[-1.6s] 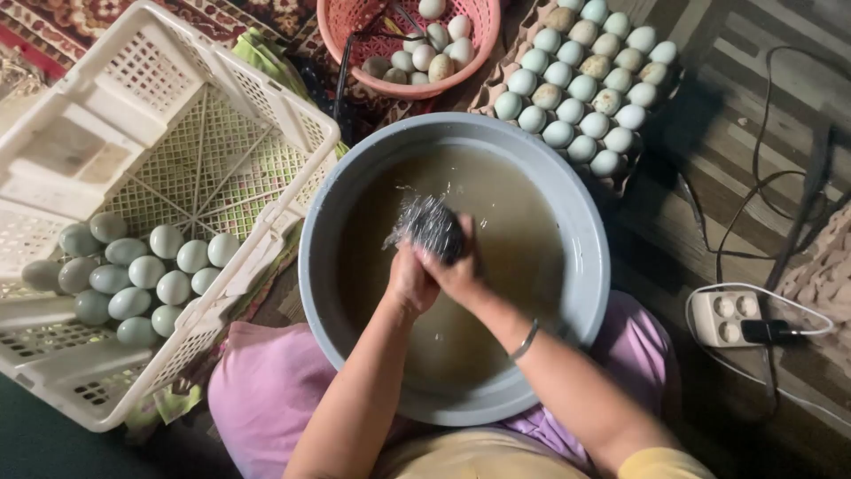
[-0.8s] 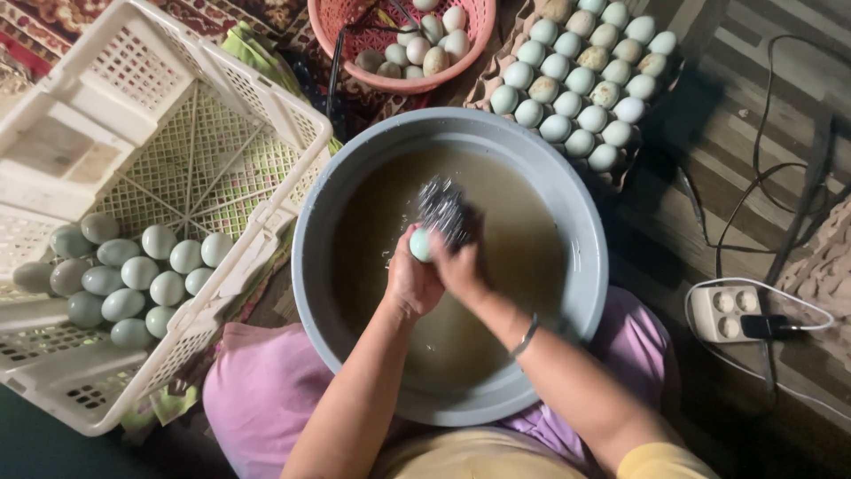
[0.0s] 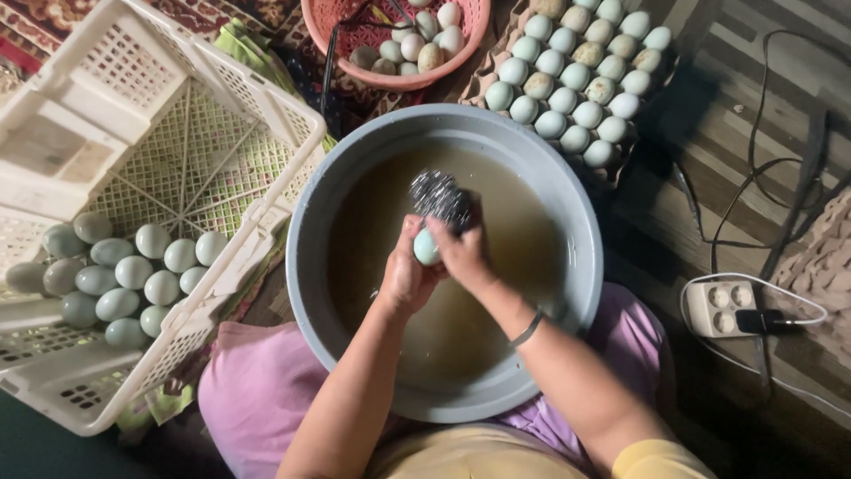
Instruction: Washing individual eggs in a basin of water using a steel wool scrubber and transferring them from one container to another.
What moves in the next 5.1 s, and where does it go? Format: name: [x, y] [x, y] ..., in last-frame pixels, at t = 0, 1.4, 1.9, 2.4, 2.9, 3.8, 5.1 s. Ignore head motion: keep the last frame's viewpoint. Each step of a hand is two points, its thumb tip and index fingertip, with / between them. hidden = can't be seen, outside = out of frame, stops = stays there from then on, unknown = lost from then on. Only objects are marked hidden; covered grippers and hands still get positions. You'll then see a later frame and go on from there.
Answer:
steel wool scrubber: [441, 201] [442, 213] [437, 207] [461, 205] [447, 196] [449, 205] [436, 212]
pale blue egg: [427, 246] [416, 240] [422, 242] [420, 231] [423, 239] stops
left hand: [416, 219]/[429, 228] [406, 222]/[419, 216] [410, 214]/[420, 210] [406, 218]/[423, 209] [414, 219]/[429, 215] [426, 213]/[437, 222] [407, 214]/[425, 222]
right hand: [434, 215]/[451, 198] [428, 196]/[428, 222] [419, 217]/[435, 206] [451, 223]/[471, 201] [416, 223]/[450, 201] [434, 216]/[456, 200] [424, 223]/[443, 209]

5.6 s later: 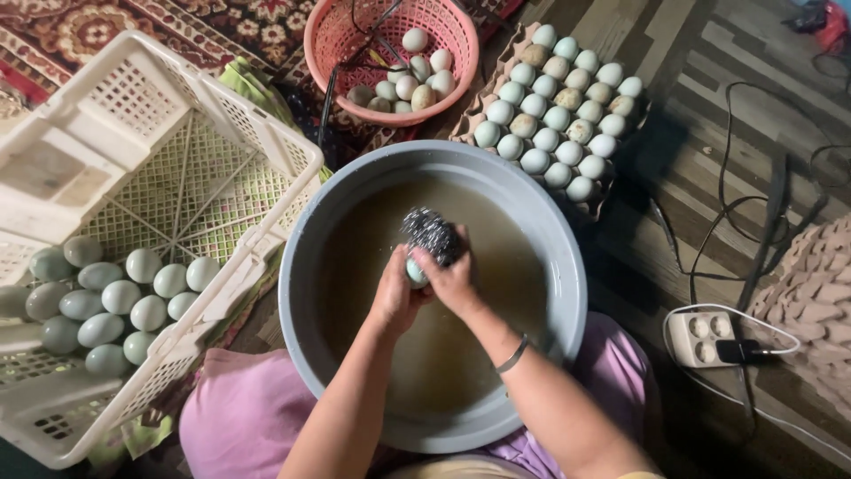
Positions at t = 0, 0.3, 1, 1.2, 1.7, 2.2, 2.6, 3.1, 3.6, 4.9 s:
steel wool scrubber: [432, 234] [474, 229] [482, 257] [485, 258] [481, 258] [477, 259] hidden hidden hidden [442, 237]
pale blue egg: [416, 269] hidden hidden hidden [135, 221] [121, 233] stops
left hand: [406, 243]/[419, 257] [439, 286]/[427, 264] [353, 226]/[344, 172] [205, 175]/[169, 150] [166, 224]/[131, 218] [131, 233]/[111, 239] [223, 208]/[187, 186] [396, 328]/[401, 322] [394, 280]/[398, 281] [410, 256]/[424, 262]
right hand: [417, 252]/[438, 235] [469, 245]/[486, 219] [477, 275]/[494, 248] [476, 273]/[493, 255] [473, 272]/[491, 251] [465, 272]/[484, 257] [472, 292]/[483, 258] [451, 320]/[456, 312] [441, 316]/[433, 297] [432, 236]/[444, 239]

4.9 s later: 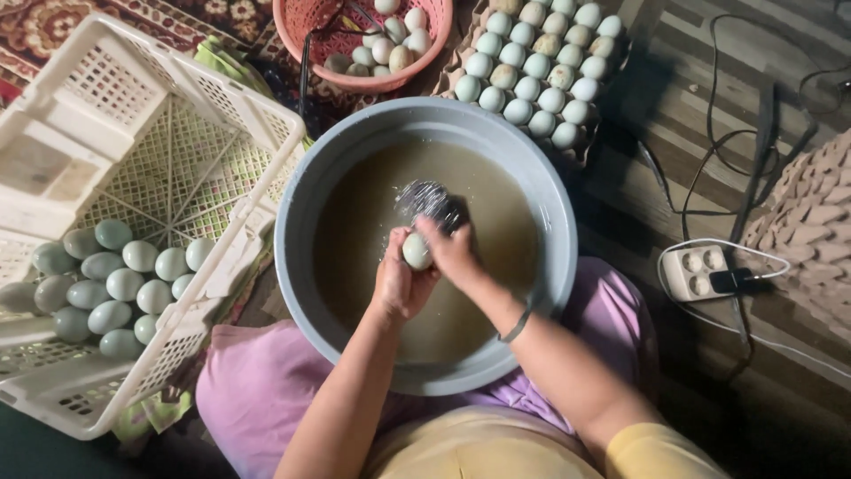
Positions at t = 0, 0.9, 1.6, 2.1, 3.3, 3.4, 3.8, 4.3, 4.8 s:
steel wool scrubber: [431, 206] [434, 207] [444, 199] [433, 223] [436, 208] [426, 220] [441, 207] [424, 210] [420, 227]
pale greenish-white egg: [418, 250] [421, 253] [422, 254] [401, 238] [421, 252] [417, 255] [416, 241] stops
left hand: [402, 229]/[416, 233] [399, 232]/[420, 238] [403, 227]/[425, 237] [383, 224]/[403, 224] [406, 229]/[418, 238] stops
right hand: [421, 205]/[434, 208] [422, 210]/[436, 207] [424, 210]/[447, 195] [414, 246]/[437, 223] [414, 205]/[426, 217] [403, 226]/[415, 219] [435, 228]/[460, 190] [417, 218]/[428, 212] [404, 250]/[429, 225]

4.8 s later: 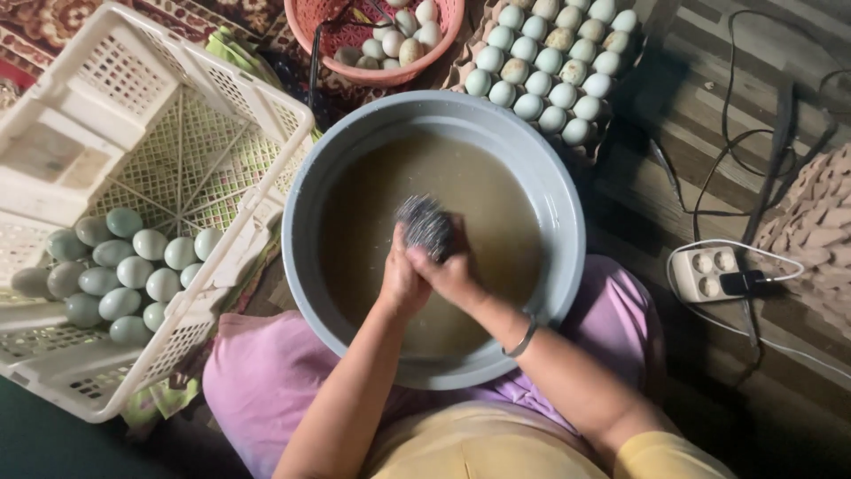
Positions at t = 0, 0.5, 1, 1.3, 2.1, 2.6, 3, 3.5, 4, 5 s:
steel wool scrubber: [425, 226] [449, 222] [436, 204] [437, 206] [421, 225] [443, 196] [453, 202] [417, 227] [439, 206] [447, 218]
left hand: [409, 225]/[427, 221] [398, 218]/[422, 215] [405, 226]/[423, 228] [403, 223]/[422, 228] [396, 226]/[420, 234] [414, 231]/[423, 235] [395, 220]/[410, 226] [405, 227]/[424, 232] [403, 230]/[422, 234] [394, 223]/[422, 225]
right hand: [409, 248]/[434, 224] [438, 237]/[451, 217] [424, 212]/[444, 201] [421, 221]/[438, 210] [403, 244]/[430, 223] [431, 208]/[452, 197] [439, 211]/[457, 200] [405, 244]/[429, 225] [434, 214]/[442, 208] [443, 226]/[453, 214]

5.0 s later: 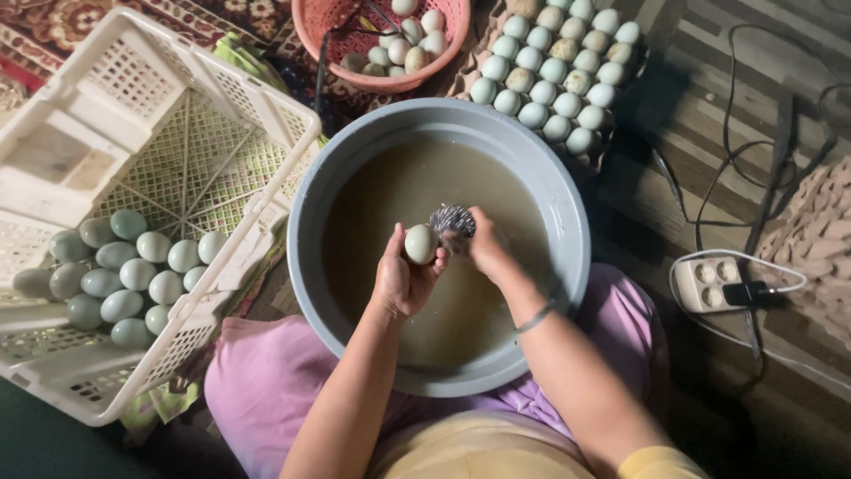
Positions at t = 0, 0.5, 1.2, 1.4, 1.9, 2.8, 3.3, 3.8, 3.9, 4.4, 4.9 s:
steel wool scrubber: [453, 224] [442, 218] [430, 236] [439, 221] [455, 205] [441, 229] [463, 205] [450, 217] [460, 226] [447, 216] [454, 216]
pale greenish-white egg: [420, 243] [430, 252] [428, 253] [427, 254] [435, 258] [426, 254] [446, 253] [430, 243] [421, 241] [431, 256] [428, 246]
left hand: [401, 227]/[429, 230] [415, 234]/[428, 242] [411, 225]/[438, 224] [414, 231]/[423, 242] [422, 234]/[429, 241] [411, 225]/[424, 239] [434, 228]/[443, 236] [422, 223]/[432, 231] [408, 221]/[428, 226] [417, 230]/[429, 240] [409, 225]/[429, 225]
right hand: [449, 232]/[460, 219] [429, 223]/[439, 221] [417, 249]/[440, 227] [429, 219]/[430, 232] [441, 216]/[459, 201] [424, 245]/[444, 227] [438, 210]/[460, 206] [454, 244]/[467, 209] [452, 236]/[475, 206] [427, 216]/[448, 211] [450, 240]/[470, 206]

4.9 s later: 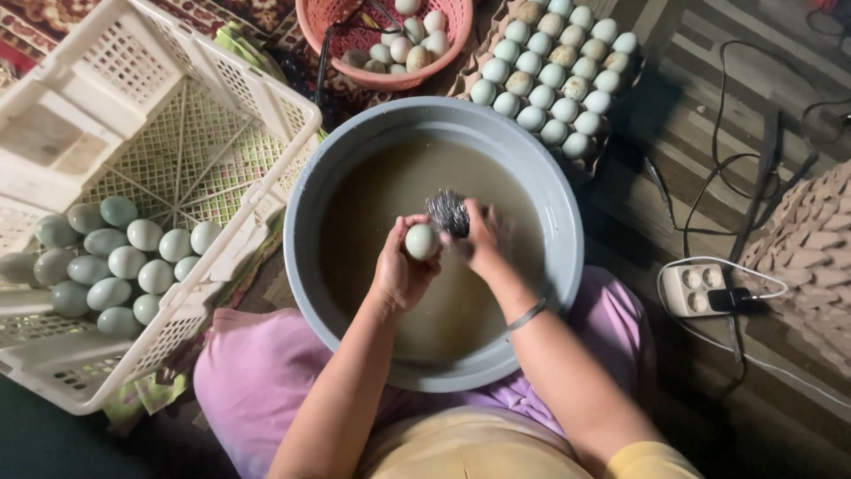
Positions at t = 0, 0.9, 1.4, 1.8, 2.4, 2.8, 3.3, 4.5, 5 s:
steel wool scrubber: [448, 213] [433, 215] [436, 209] [434, 210] [447, 252] [426, 288] hidden hidden hidden
pale greenish-white egg: [422, 241] [425, 249] [427, 251] [432, 259] hidden hidden hidden [17, 222] [47, 239]
left hand: [403, 219]/[424, 220] [409, 224]/[425, 226] [400, 222]/[428, 231] [421, 223]/[435, 232] [447, 311]/[435, 304] [415, 318]/[410, 308] [408, 275]/[404, 270] [23, 210]/outside [70, 226]/[42, 232]
right hand: [443, 237]/[464, 203] [420, 230]/[443, 216] [421, 215]/[437, 209] [422, 226]/[437, 209] [423, 282]/[446, 250] [416, 304]/[419, 298] [453, 325]/[460, 324] unknown

